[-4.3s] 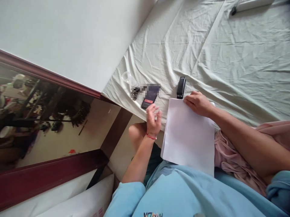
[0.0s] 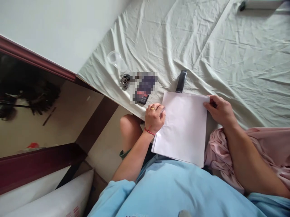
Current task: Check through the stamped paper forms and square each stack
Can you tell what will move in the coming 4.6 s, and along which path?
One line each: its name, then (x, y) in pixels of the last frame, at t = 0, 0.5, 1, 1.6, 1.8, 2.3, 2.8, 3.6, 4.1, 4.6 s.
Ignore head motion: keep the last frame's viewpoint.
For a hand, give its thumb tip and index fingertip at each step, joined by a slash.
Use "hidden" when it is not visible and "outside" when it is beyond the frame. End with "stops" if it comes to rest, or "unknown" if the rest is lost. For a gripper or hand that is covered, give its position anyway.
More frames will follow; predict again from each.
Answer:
stack of white paper forms: (182, 128) (182, 133) (177, 129) (182, 128) (180, 127) (178, 125) (178, 125) (178, 125) (178, 126) (178, 121)
black stapler: (182, 81) (182, 81) (182, 81) (178, 81) (175, 80) (175, 80) (176, 78) (166, 76) (171, 64) (171, 64)
black smartphone: (145, 90) (145, 90) (145, 90) (145, 90) (145, 90) (145, 88) (136, 85) stops
left hand: (162, 110)/(164, 107) (161, 109)/(158, 102) (154, 118)/(159, 121) (160, 113)/(162, 115) (160, 112)/(160, 114) (146, 99)/(134, 89) (143, 94)/(128, 90) (158, 130)/(161, 135) (167, 136)/(170, 145) (167, 131)/(163, 144)
right hand: (205, 104)/(204, 100) (203, 107)/(202, 105) (184, 88)/(184, 92) (174, 74)/(177, 73) (169, 73)/(171, 70) (177, 66)/(177, 68) (172, 73)/(175, 75) (160, 81)/(165, 83) (174, 87)/(173, 89) (182, 87)/(178, 89)

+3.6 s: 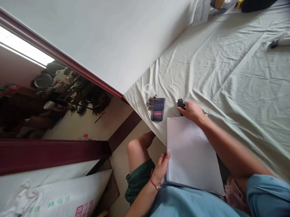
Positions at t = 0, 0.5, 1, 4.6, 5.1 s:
stack of white paper forms: (192, 152) (192, 153) (192, 148) (187, 135) (193, 134)
left hand: (169, 152)/(172, 157) (177, 161)/(180, 171) (178, 156)/(173, 168) (171, 132)/(169, 134) (169, 132)/(170, 131)
right hand: (179, 108)/(183, 109) (190, 115)/(190, 116) (197, 117)/(194, 117) unknown

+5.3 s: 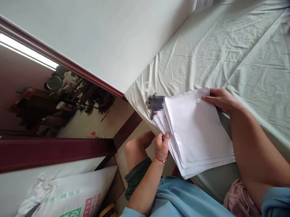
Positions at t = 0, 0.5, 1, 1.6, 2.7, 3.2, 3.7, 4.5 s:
left hand: (169, 132)/(169, 132) (169, 131)/(167, 132) (168, 131)/(167, 132) (165, 132)/(168, 129) (165, 132)/(168, 135) (161, 132)/(159, 126) unknown

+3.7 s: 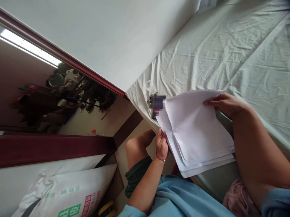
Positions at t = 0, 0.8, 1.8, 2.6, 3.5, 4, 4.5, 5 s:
stack of white paper forms: (196, 131) (195, 131) (192, 132) (195, 125) (191, 129) (191, 130) (191, 125) (190, 128)
right hand: (204, 103)/(203, 103) (197, 109)/(193, 105) (194, 109)/(190, 104) (203, 101)/(202, 100) (195, 105)/(193, 101) (192, 108)/(190, 104) (193, 104)/(193, 100) (191, 108)/(192, 105)

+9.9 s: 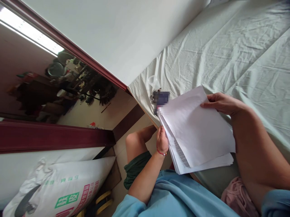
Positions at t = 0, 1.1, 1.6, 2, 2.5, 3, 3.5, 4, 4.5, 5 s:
stack of white paper forms: (196, 130) (202, 124) (201, 134) (198, 133) (196, 135) (195, 138) (194, 140) (196, 144) (196, 144) (195, 143)
left hand: (162, 125)/(166, 125) (166, 125)/(169, 124) (164, 125)/(166, 124) (162, 125)/(166, 123) (164, 125)/(164, 123) (165, 125)/(166, 124) (167, 127)/(165, 125) (169, 127)/(170, 126) (168, 126)/(172, 125) (168, 124)/(171, 124)
right hand: (201, 111)/(200, 107) (205, 99)/(205, 99) (199, 110)/(201, 111) (196, 109)/(196, 110) (195, 112)/(200, 115) (199, 116)/(205, 117) (183, 106)/(176, 102) (182, 108)/(181, 113) (177, 112)/(168, 111) (172, 110)/(174, 115)

